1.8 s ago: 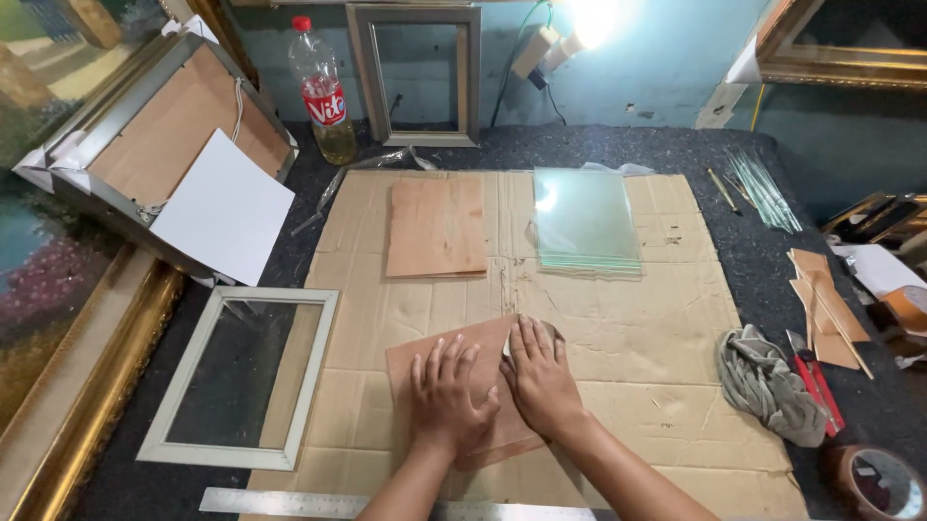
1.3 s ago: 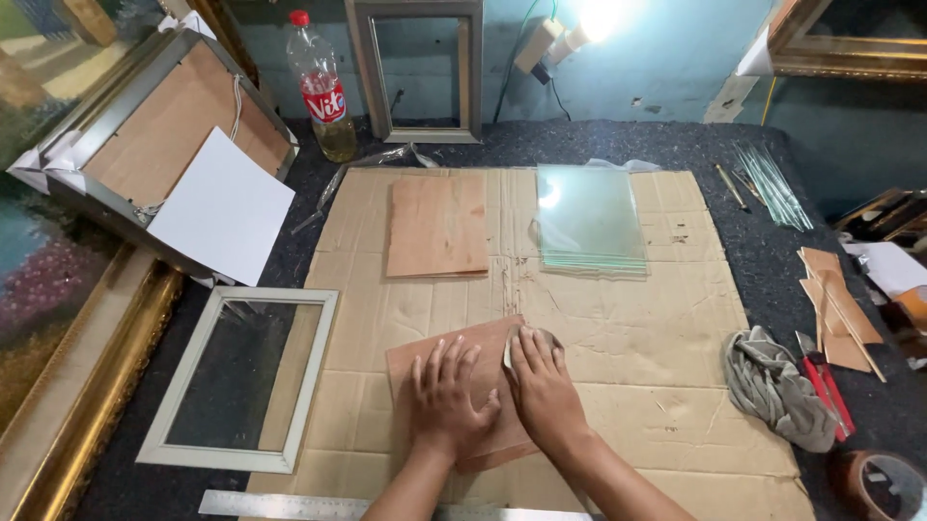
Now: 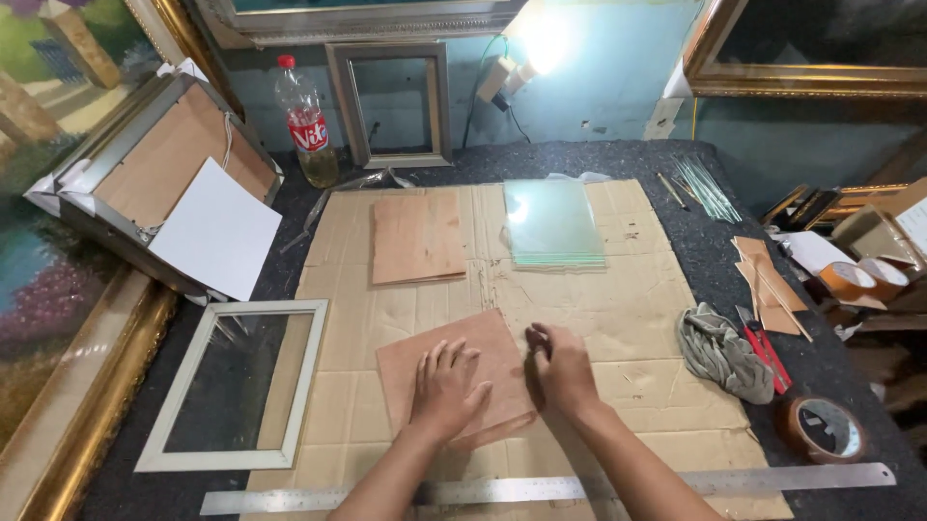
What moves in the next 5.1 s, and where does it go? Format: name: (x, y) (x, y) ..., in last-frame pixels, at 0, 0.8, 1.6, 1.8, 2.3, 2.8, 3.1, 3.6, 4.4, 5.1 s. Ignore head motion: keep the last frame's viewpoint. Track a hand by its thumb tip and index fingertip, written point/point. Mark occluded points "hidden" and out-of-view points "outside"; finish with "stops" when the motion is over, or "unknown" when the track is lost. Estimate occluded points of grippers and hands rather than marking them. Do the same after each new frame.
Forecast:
folded piece of sandpaper: (536, 342) (528, 352) (576, 377) (543, 377) (529, 346) (525, 332) (516, 305) (517, 315) (515, 320) (518, 322)
right hand: (538, 348)/(534, 326) (532, 364)/(521, 353) (588, 381)/(576, 374) (541, 378)/(538, 348) (514, 369)/(513, 339) (512, 355)/(508, 326) (503, 328)/(498, 299) (508, 344)/(500, 311) stops

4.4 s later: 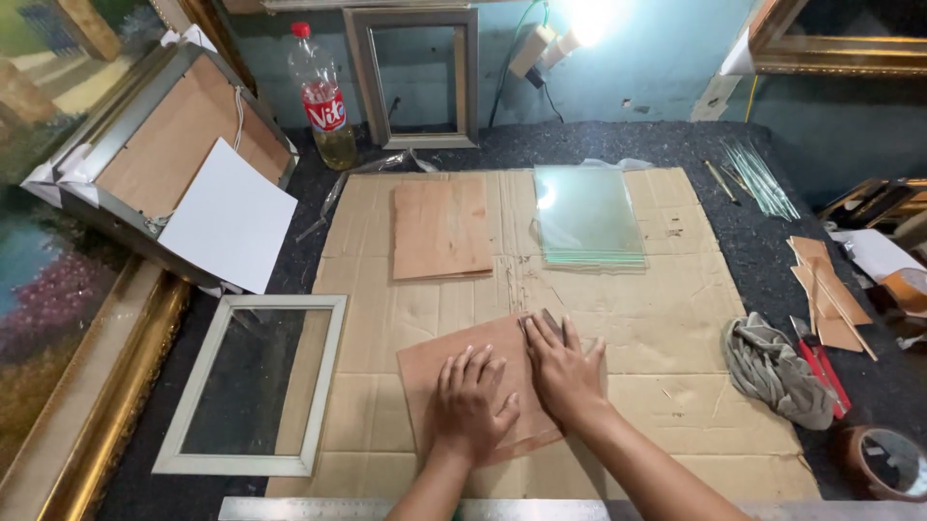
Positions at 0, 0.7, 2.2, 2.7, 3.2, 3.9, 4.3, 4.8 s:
folded piece of sandpaper: (540, 326) (544, 328) (563, 349) (548, 313) (544, 314) (573, 379) (546, 322) (568, 361)
left hand: (511, 394)/(502, 360) (510, 397)/(503, 362) (520, 400)/(504, 359) (523, 404)/(502, 361) (527, 410)/(506, 362) (520, 402)/(506, 361) stops
right hand: (536, 348)/(525, 315) (537, 355)/(526, 322) (551, 374)/(544, 345) (542, 342)/(529, 307) (534, 339)/(528, 315) (560, 407)/(553, 375) (534, 341)/(531, 319) (555, 379)/(546, 355)

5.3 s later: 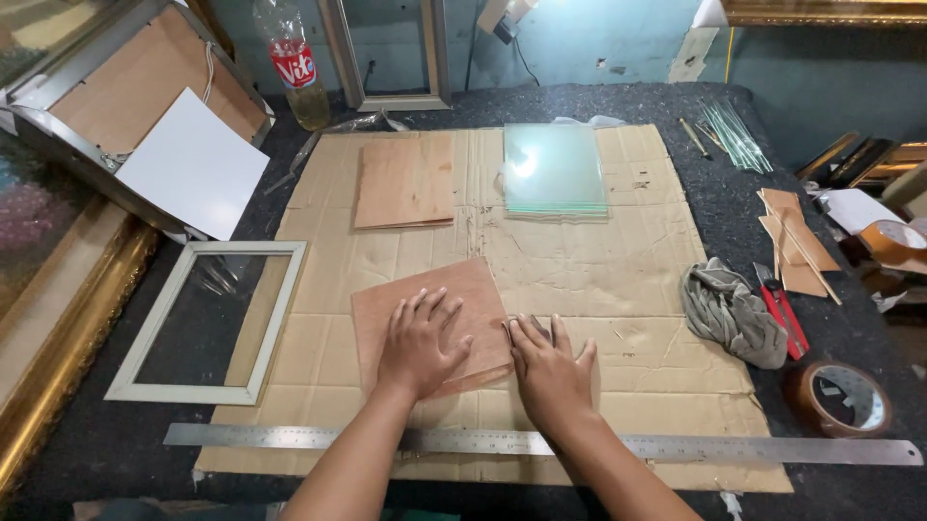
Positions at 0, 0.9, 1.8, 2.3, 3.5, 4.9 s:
thin brown plywood board: (430, 326) (429, 325) (431, 322) (433, 322) (421, 320) (363, 311)
folded piece of sandpaper: (529, 327) (507, 293) (494, 252) (497, 263) (584, 350) (574, 324)
left hand: (469, 339)/(459, 305) (469, 342)/(460, 305) (465, 335)/(460, 299) (469, 334)/(461, 299) (375, 294)/(341, 288) (285, 302)/(299, 290)
right hand: (511, 348)/(508, 322) (493, 315)/(491, 294) (480, 271)/(473, 249) (484, 289)/(478, 262) (604, 353)/(584, 348) (587, 326)/(570, 328)

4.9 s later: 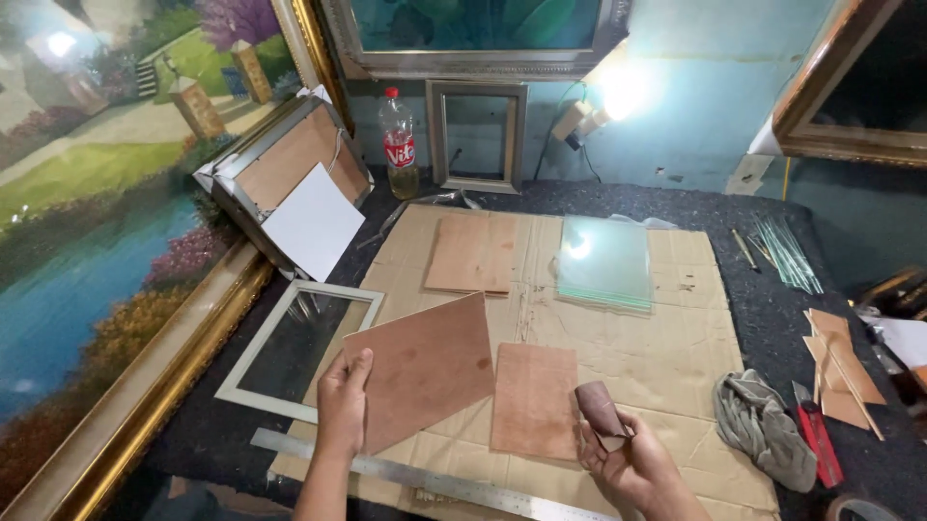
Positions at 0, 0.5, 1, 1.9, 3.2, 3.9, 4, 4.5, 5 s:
thin brown plywood board: (422, 369) (533, 346) (548, 345) (562, 342) stops
folded piece of sandpaper: (600, 411) (649, 416) (645, 343) (611, 330) (614, 336) stops
left hand: (366, 352)/(377, 343) (501, 312)/(507, 311) (535, 308)/(514, 294) (564, 316)/(550, 303) (566, 302)/(570, 295) (565, 305)/(567, 297) (564, 304)/(573, 300) (564, 303)/(579, 298) (563, 305)/(567, 302)
right hand: (611, 415)/(595, 413) (648, 427)/(664, 417) (643, 353)/(647, 340) (627, 344)/(600, 307) (628, 360)/(597, 317) stops

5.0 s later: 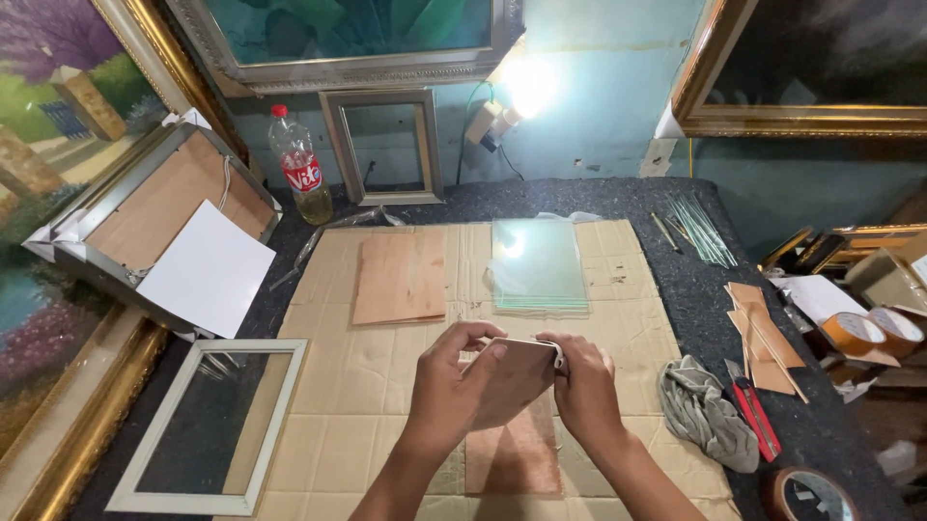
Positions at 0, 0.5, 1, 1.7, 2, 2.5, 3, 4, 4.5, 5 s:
folded piece of sandpaper: (558, 356) (558, 357) (559, 357) (528, 356) (517, 353) (556, 354) (542, 335) (541, 338) (568, 357) (552, 352)
left hand: (499, 346)/(503, 340) (499, 348)/(513, 343) (501, 352)/(504, 342) (515, 353)/(494, 367) (508, 356)/(504, 363) (500, 355)/(486, 368) (518, 360)/(504, 371) (523, 361)/(509, 369) (501, 346)/(488, 354) (473, 346)/(467, 377)
right hand: (571, 375)/(539, 339) (572, 379)/(538, 340) (574, 381)/(540, 341) (546, 380)/(505, 346) (531, 367)/(493, 329) (578, 377)/(536, 341) (520, 336)/(515, 351) (527, 338)/(516, 344) (583, 369)/(554, 330) (564, 353)/(547, 319)

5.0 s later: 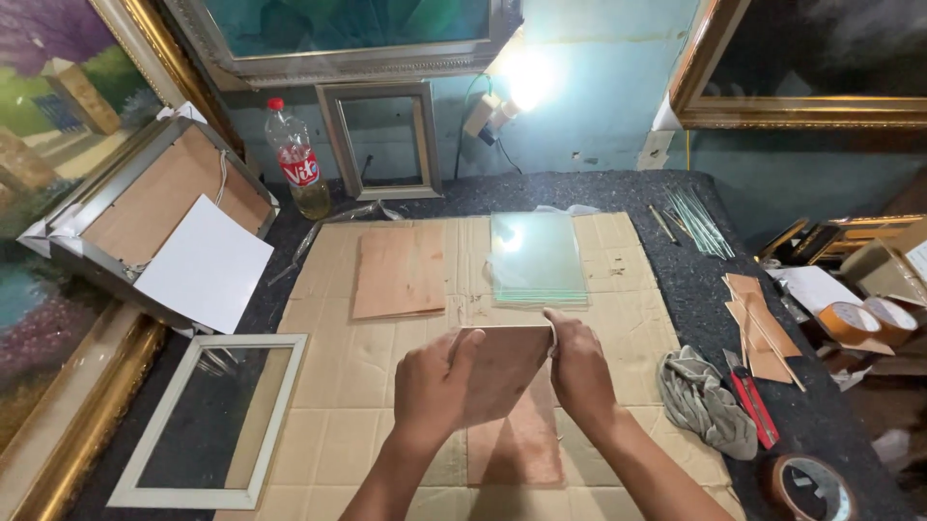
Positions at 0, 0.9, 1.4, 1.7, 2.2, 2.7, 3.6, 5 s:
thin brown plywood board: (497, 372) (499, 370) (494, 365) (477, 364) (480, 364) (475, 369) (468, 368) (466, 373)
folded piece of sandpaper: (552, 342) (546, 344) (537, 337) (482, 340) (526, 315) (522, 316) (505, 353) (494, 325)
left hand: (474, 335)/(468, 366) (488, 350)/(472, 371) (485, 346)/(473, 340) (460, 333)/(453, 347) (466, 352)/(445, 337) (461, 348)/(442, 330) (449, 344)/(431, 326) (458, 342)/(440, 327)
right hand: (564, 342)/(547, 309) (554, 346)/(533, 309) (543, 338)/(524, 300) (490, 341)/(475, 301) (527, 322)/(534, 295) (521, 334)/(532, 296) (514, 333)/(483, 357) (508, 331)/(479, 293)

